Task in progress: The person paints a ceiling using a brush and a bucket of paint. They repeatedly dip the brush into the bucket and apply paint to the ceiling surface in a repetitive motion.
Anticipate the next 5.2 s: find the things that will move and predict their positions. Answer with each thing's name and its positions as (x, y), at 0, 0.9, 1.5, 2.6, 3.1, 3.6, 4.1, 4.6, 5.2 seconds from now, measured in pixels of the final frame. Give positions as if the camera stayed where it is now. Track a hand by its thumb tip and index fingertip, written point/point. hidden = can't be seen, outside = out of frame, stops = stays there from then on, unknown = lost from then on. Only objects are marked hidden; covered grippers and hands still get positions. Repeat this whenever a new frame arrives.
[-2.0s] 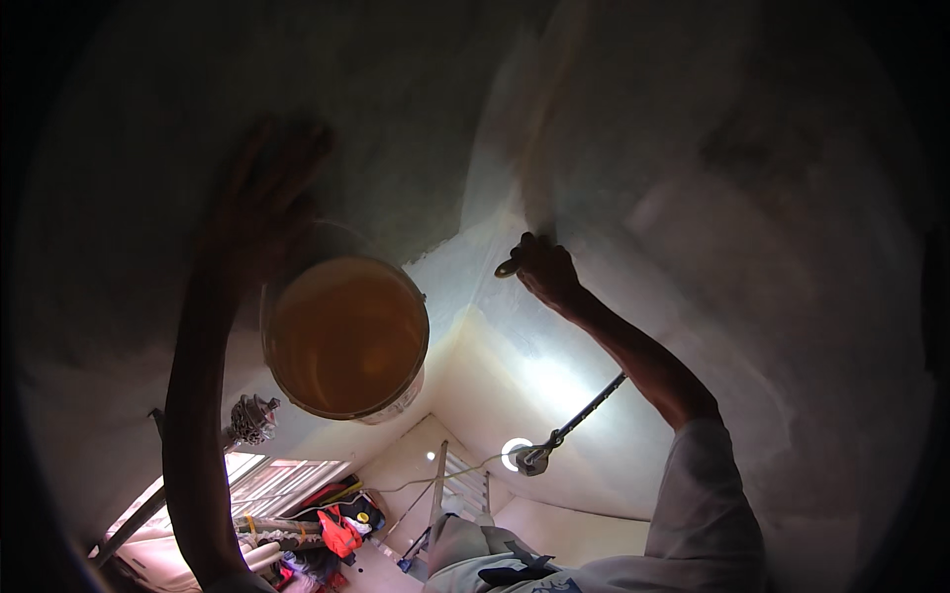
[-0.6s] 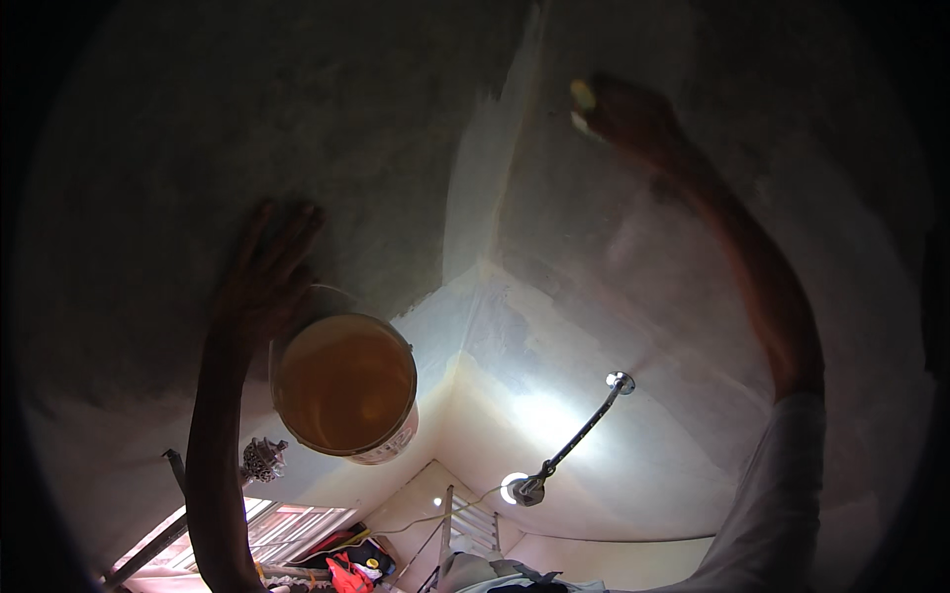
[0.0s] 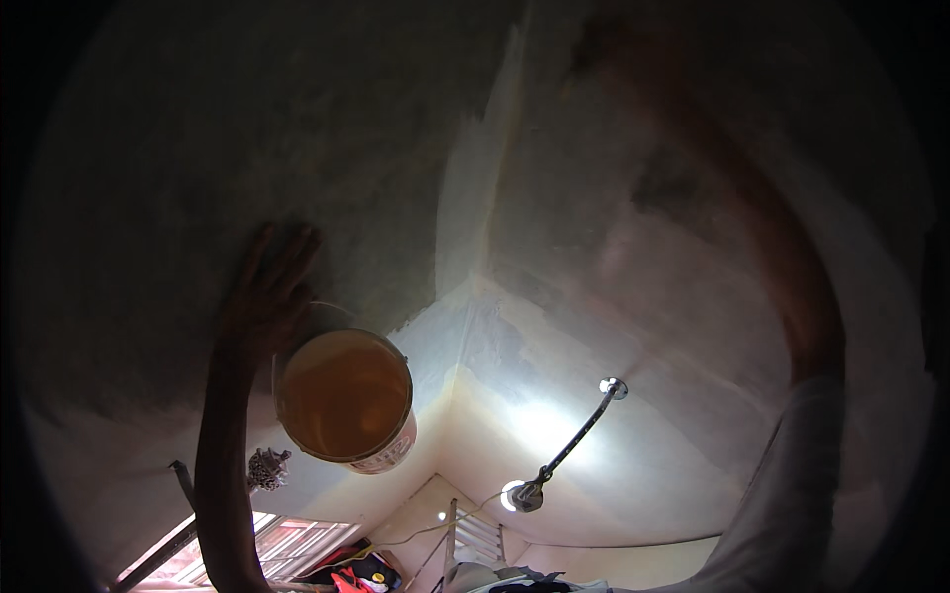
paintbrush: (582, 59) (547, 397) (340, 376) (413, 353) (468, 352) (707, 190) (733, 89) (739, 44) (761, 67)
left hand: (309, 308)/(298, 297) (311, 304)/(300, 292) (325, 296)/(311, 287) (317, 290)/(311, 274) (317, 297)/(314, 279) (313, 301)/(304, 291) (309, 302)/(298, 293) (312, 306)/(302, 298) (316, 298)/(309, 287)
right hand: (592, 65)/(593, 55) (572, 380)/(562, 379) (328, 367)/(333, 362) (429, 345)/(419, 337) (516, 351)/(495, 340) (710, 192)/(707, 181) (736, 74)/(737, 70) (753, 48)/(760, 43) (773, 63)/(775, 55)

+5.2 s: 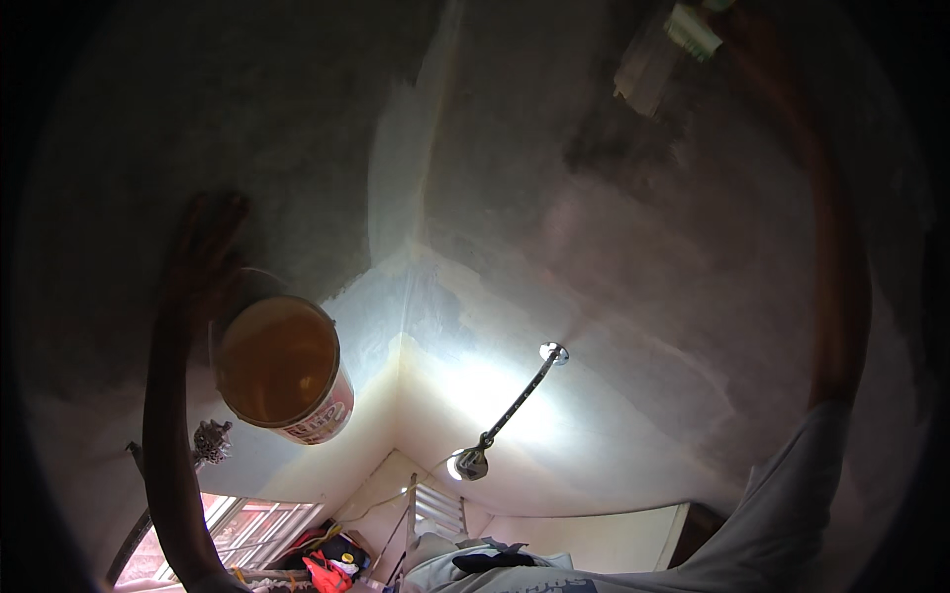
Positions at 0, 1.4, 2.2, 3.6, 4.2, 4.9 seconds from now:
paintbrush: (699, 24) (668, 192) (720, 139) (654, 176) (670, 154) (676, 29)
right hand: (713, 20)/(716, 13) (657, 184)/(648, 161) (714, 126)/(708, 99) (653, 194)/(654, 176) (670, 144)/(671, 121) (697, 26)/(699, 19)

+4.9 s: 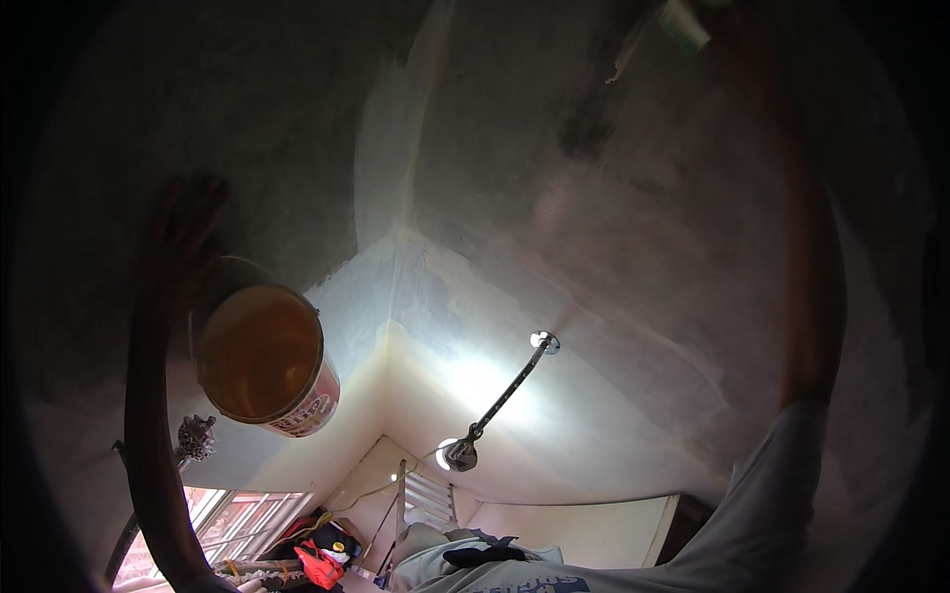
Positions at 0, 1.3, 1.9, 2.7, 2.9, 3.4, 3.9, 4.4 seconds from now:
paintbrush: (690, 18) outside (586, 137) (611, 45) (541, 142) (572, 153) (567, 156) (583, 92)
left hand: (217, 262)/(211, 246) (223, 258)/(217, 245) (220, 260)/(218, 246) (219, 262)/(214, 248) (194, 275)/(205, 237) (223, 258)/(217, 246) (211, 260)/(223, 217) (219, 261)/(213, 247)
right hand: (713, 17)/(714, 10) outside (599, 144)/(587, 127) (626, 48)/(619, 24) (554, 144)/(535, 126) (572, 164)/(571, 146) (570, 164)/(559, 148) (581, 98)/(588, 80)

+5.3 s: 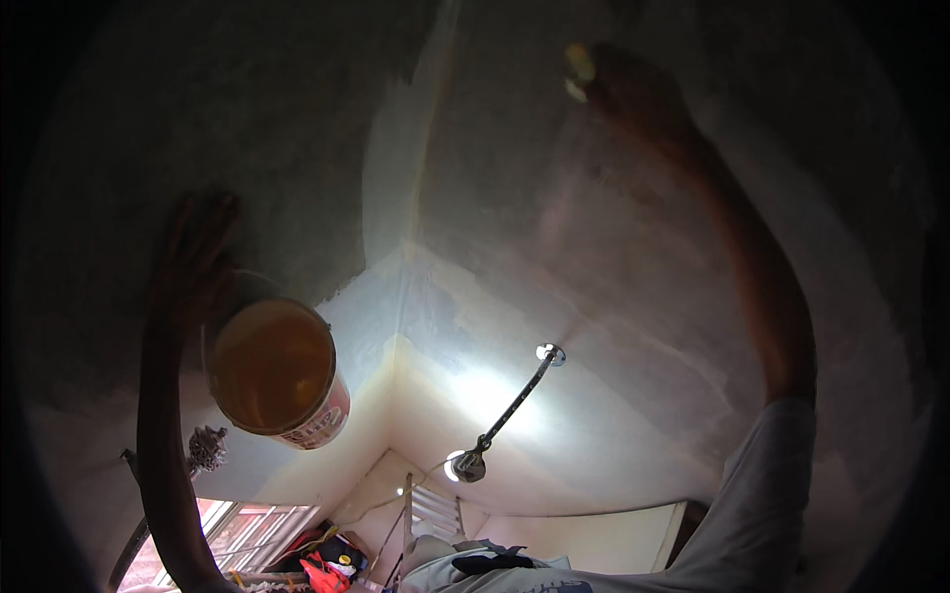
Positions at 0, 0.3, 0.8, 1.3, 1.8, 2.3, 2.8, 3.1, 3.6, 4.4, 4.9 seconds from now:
paintbrush: (579, 71) (571, 81) (557, 97) (540, 146) (524, 193) (570, 128) (557, 224) (557, 226) (613, 169) (651, 91) (551, 272)
right hand: (594, 84)/(589, 69) outside (568, 92)/(554, 73) outside (532, 200)/(517, 187) (570, 133)/(576, 112) (567, 227)/(551, 216) (560, 235)/(554, 223) (616, 167)/(610, 155) (651, 100)/(647, 76) (553, 286)/(542, 274)

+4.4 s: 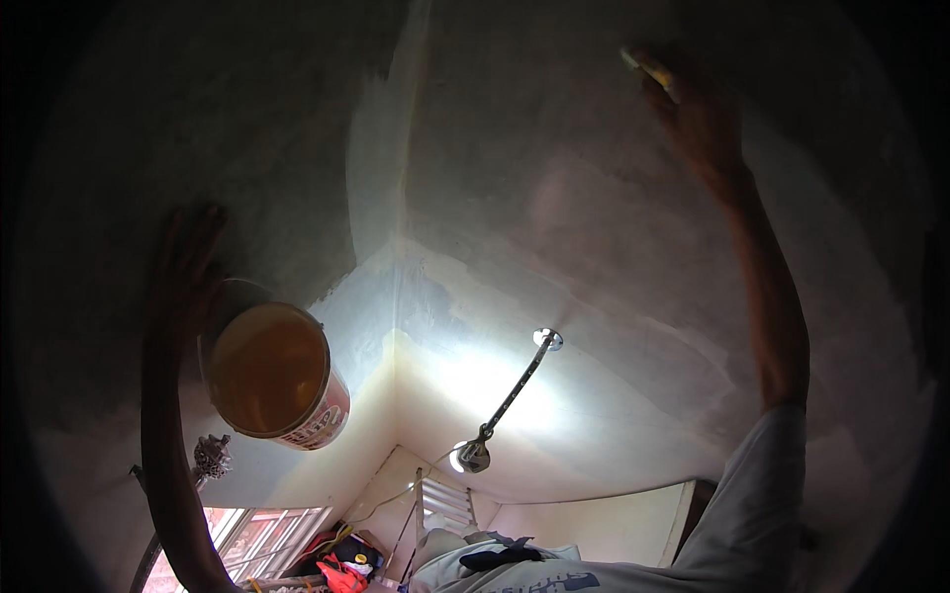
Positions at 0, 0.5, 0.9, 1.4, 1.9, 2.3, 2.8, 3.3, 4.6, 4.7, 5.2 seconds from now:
paint bucket: (276, 375) (282, 371) (280, 372) (282, 372) (283, 372) (279, 373) (283, 375) (295, 364) (277, 375) (282, 371) (288, 366)
paintbrush: (647, 68) (555, 257) (659, 124) (611, 265) (698, 123) (614, 240) (662, 140) (763, 52) (577, 230) (558, 278) (689, 138)
right hand: (648, 78)/(642, 54) (557, 271)/(545, 259) (663, 129)/(659, 105) (619, 277)/(605, 268) (701, 123)/(698, 103) (622, 250)/(610, 240) (664, 146)/(661, 125) (742, 42)/(736, 24) (587, 240)/(570, 227) (566, 289)/(556, 280) (685, 155)/(677, 122)

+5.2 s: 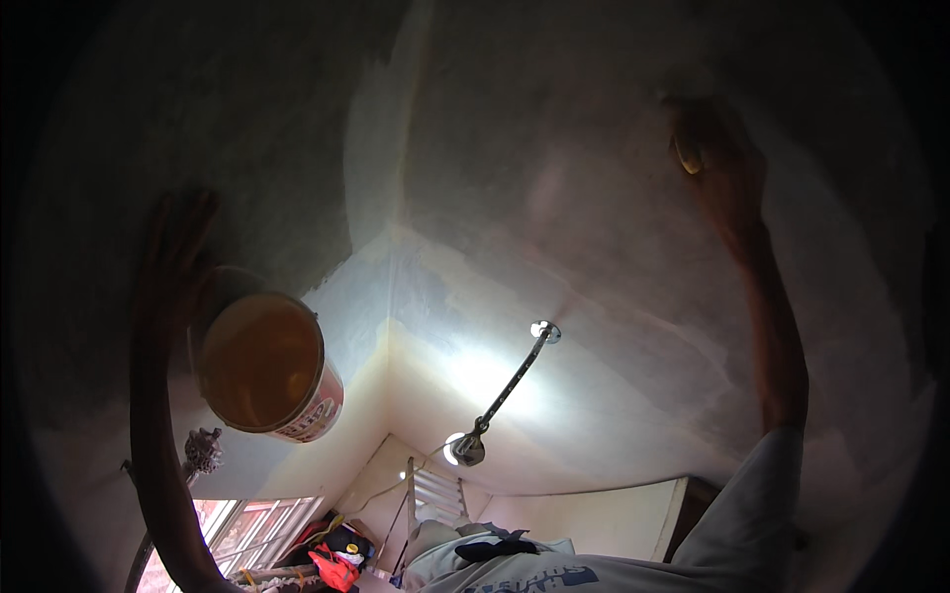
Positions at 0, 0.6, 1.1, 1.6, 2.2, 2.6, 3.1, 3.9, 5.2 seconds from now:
paint bucket: (267, 366) (253, 377) (262, 371) (262, 371) (251, 379) (257, 375) (259, 374) (254, 377) (261, 373)
paintbrush: (681, 130) (492, 306) (646, 92) (562, 199) outside (561, 28) outside outside outside
left hand: (213, 269)/(206, 252) (184, 264)/(194, 216) (201, 272)/(199, 254) (205, 271)/(197, 254) (199, 289)/(184, 283) (206, 288)/(192, 281) stops
right hand: (676, 147)/(670, 114) (498, 315)/(494, 308) (648, 102)/(639, 77) (566, 213)/(560, 204) outside (568, 34)/(568, 24) outside outside (593, 5)/outside

